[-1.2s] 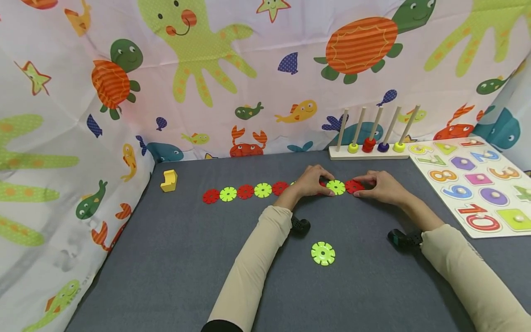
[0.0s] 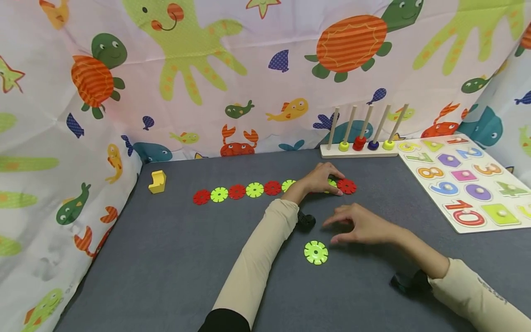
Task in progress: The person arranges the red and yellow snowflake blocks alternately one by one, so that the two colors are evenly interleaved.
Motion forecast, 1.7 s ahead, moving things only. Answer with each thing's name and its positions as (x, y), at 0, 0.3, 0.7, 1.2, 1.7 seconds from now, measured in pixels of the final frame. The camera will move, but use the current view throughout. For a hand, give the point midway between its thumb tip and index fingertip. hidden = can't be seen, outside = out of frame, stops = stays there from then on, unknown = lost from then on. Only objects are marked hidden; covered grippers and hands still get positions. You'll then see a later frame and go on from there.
yellow-green snowflake block: (316, 252) (316, 252) (316, 253) (323, 251) (363, 189)
right hand: (328, 231) (316, 252) (315, 253) (320, 249) (360, 190)

